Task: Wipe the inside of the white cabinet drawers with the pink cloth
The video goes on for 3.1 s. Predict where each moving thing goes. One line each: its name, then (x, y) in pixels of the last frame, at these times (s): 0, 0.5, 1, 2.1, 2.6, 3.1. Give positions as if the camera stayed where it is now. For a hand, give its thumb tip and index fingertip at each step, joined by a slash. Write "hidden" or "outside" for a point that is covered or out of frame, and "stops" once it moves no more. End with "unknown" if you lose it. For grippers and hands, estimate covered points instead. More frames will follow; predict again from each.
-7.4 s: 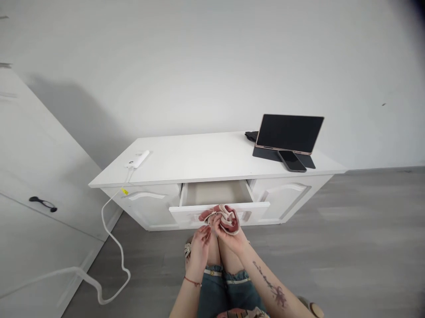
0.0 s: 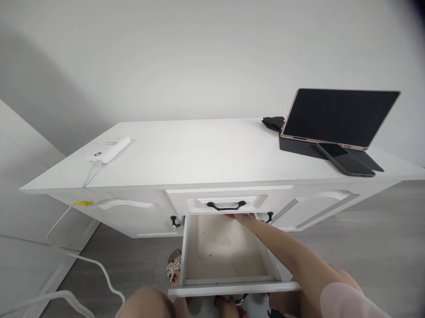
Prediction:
pink patterned cloth: hidden (236, 255) (243, 242) (216, 251) (181, 250) (219, 249)
white drawer with black handle: hidden hidden (227, 264) (226, 243) stops

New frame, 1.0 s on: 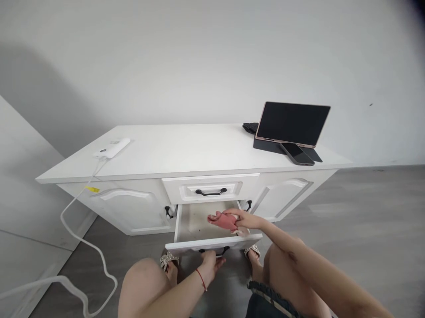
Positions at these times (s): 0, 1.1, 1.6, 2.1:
pink patterned cloth: (225, 221) (204, 230) (174, 231) (206, 229)
white drawer with black handle: (214, 245) (213, 226) stops
left hand: (217, 251)/(215, 247) (216, 243)/(208, 230) unknown
right hand: (236, 226)/(222, 214) (208, 233)/(200, 232) (178, 238)/(175, 236) (212, 236)/(207, 232)

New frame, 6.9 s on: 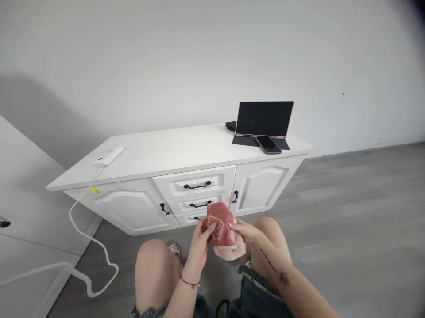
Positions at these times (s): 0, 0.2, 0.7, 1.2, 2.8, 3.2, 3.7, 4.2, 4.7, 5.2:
pink patterned cloth: (222, 228) (218, 238) (215, 264) (212, 270) (214, 232) (221, 232) (239, 226) (242, 226) (229, 221) (198, 185)
white drawer with black handle: (197, 183) (197, 183) (197, 183) (197, 183) (197, 183) (197, 183) (196, 182) (197, 193) (200, 208) (201, 221)
left hand: (215, 223)/(212, 219) (210, 237)/(204, 228) (201, 258)/(199, 247) (199, 269)/(196, 261) (204, 218)/(200, 213) (209, 217)/(208, 213) (196, 183)/(195, 184) (197, 194)/(196, 198) (197, 212)/(196, 215) (198, 225)/(198, 229)
right hand: (227, 229)/(224, 219) (227, 240)/(228, 230) (235, 257)/(239, 242) (234, 237)/(234, 232) unknown

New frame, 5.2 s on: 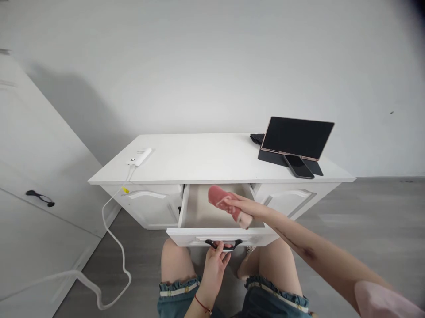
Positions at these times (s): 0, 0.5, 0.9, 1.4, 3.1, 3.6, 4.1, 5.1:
pink patterned cloth: (227, 204) (192, 228) (194, 212) (201, 189) hidden (236, 227) hidden (230, 222)
white drawer with black handle: (223, 238) (224, 247) (223, 247) (220, 247) (222, 244) (222, 244) (223, 239) (220, 221)
left hand: (221, 242)/(221, 245) (221, 251)/(220, 256) (220, 251)/(220, 256) (223, 251)/(218, 255) (222, 250)/(219, 255) (224, 250)/(221, 253) (224, 245)/(221, 250) (211, 236)/(216, 238)
right hand: (225, 200)/(221, 201) (203, 238)/(191, 233) (202, 216)/(194, 215) (210, 193)/(200, 189) unknown

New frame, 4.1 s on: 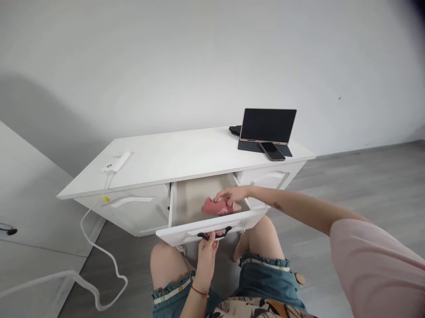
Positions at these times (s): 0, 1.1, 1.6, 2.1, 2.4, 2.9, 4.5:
pink patterned cloth: hidden (218, 211) (173, 222) (183, 229) (213, 221) (243, 204) (207, 202)
white drawer with black handle: (214, 228) (210, 212) (210, 211) stops
left hand: (214, 233)/(213, 238) (202, 227)/(207, 228) unknown

